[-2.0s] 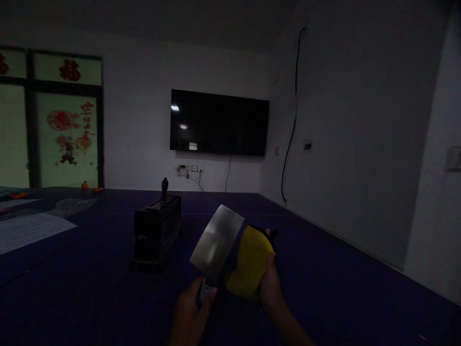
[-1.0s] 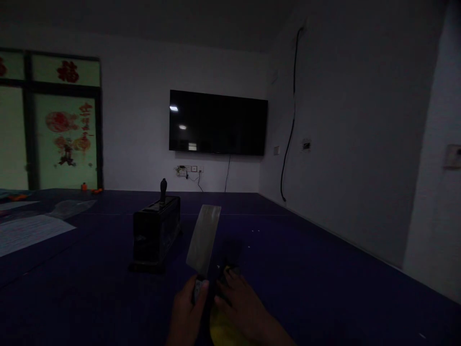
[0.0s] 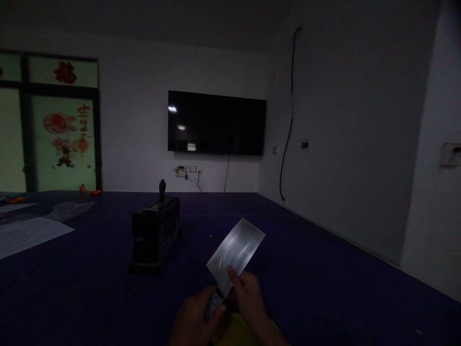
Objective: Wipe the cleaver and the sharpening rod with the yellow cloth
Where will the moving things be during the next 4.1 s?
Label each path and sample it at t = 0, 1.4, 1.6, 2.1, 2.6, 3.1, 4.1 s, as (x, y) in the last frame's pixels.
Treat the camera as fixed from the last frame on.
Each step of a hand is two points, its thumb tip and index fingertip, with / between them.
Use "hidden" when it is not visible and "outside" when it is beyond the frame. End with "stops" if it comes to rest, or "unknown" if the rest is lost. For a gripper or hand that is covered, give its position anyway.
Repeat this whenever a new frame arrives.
steel cleaver: (232, 263) (167, 163) (166, 168) (170, 174) (170, 178) (170, 184) (171, 182)
left hand: (220, 308)/(222, 291) (157, 139)/(147, 152) (154, 136)/(145, 151) (170, 151)/(160, 157) (172, 155)/(162, 160) (173, 160)/(164, 166) (178, 156)/(169, 162)
right hand: (229, 267)/(229, 291) (217, 285)/(217, 300) (217, 286)/(216, 301) (217, 287)/(215, 299) stops

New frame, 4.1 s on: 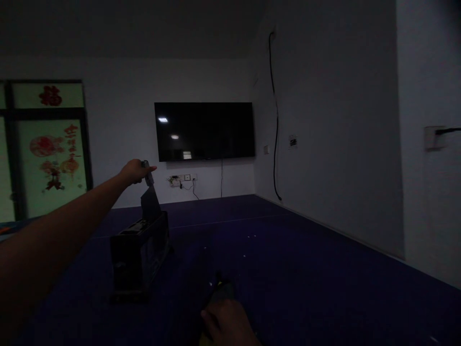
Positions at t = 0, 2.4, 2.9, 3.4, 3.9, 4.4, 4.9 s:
sharpening rod with black handle: (144, 211) (144, 211) (143, 208) (143, 205) (142, 195) (134, 171) (170, 199)
left hand: (157, 169)/(148, 177) (159, 203)/(144, 206) unknown

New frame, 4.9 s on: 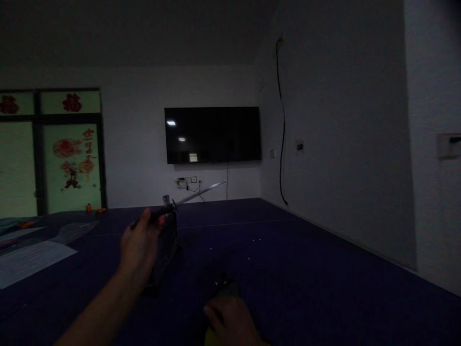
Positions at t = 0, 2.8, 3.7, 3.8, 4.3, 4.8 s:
sharpening rod with black handle: (184, 201) (207, 265) (224, 274) (225, 276) stops
yellow cloth: (220, 308) (220, 310) (207, 314) (206, 315) stops
left hand: (150, 209)/(149, 213) (198, 306)/(200, 310) (208, 320)/(208, 313) (209, 320)/(209, 314) (207, 321)/(209, 313) (209, 319)/(213, 316)
right hand: (207, 311)/(206, 321) (235, 272)/(226, 276) (208, 314)/(203, 302) (208, 314)/(203, 303) (205, 307)/(202, 305) (208, 301)/(205, 300)

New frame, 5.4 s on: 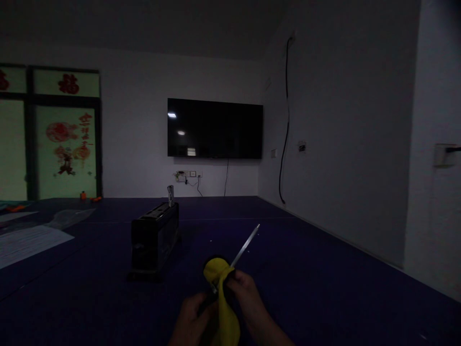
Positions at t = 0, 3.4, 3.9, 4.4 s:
sharpening rod with black handle: (233, 264) (233, 281) (247, 272) (251, 277)
yellow cloth: (223, 298) hidden hidden (256, 306)
left hand: (216, 302)/(218, 303) (218, 308)/(209, 319) (215, 311)/(213, 306) (220, 322)/(223, 313)

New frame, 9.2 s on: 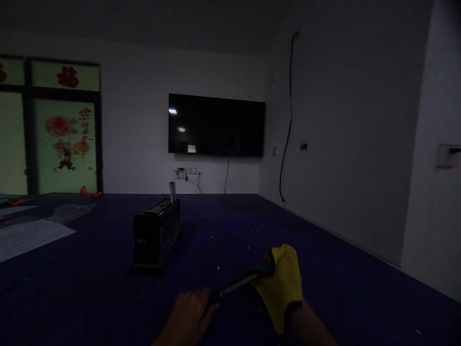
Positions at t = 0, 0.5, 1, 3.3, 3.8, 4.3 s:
sharpening rod with black handle: (235, 285) (220, 260) (197, 243) (155, 172) (154, 171) (152, 170)
left hand: (213, 303)/(211, 309) (206, 285)/(206, 294) (198, 273)/(196, 277) (155, 144)/(154, 153) (154, 143)/(152, 151) (151, 143)/(149, 151)

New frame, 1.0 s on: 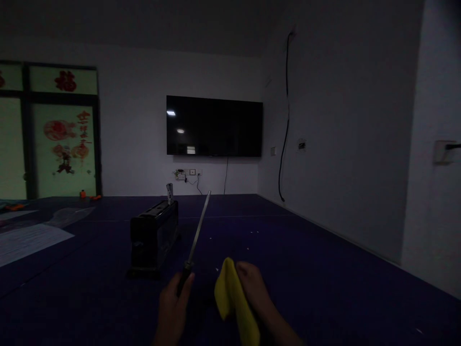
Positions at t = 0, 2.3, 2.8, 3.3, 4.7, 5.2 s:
sharpening rod with black handle: (194, 245) (151, 174) (150, 173) (147, 172) (163, 181) (158, 177)
left hand: (194, 275)/(194, 279) (151, 146)/(149, 155) (149, 146)/(147, 153) (146, 145)/(145, 153) (167, 159)/(167, 159) (167, 178)/(168, 178)

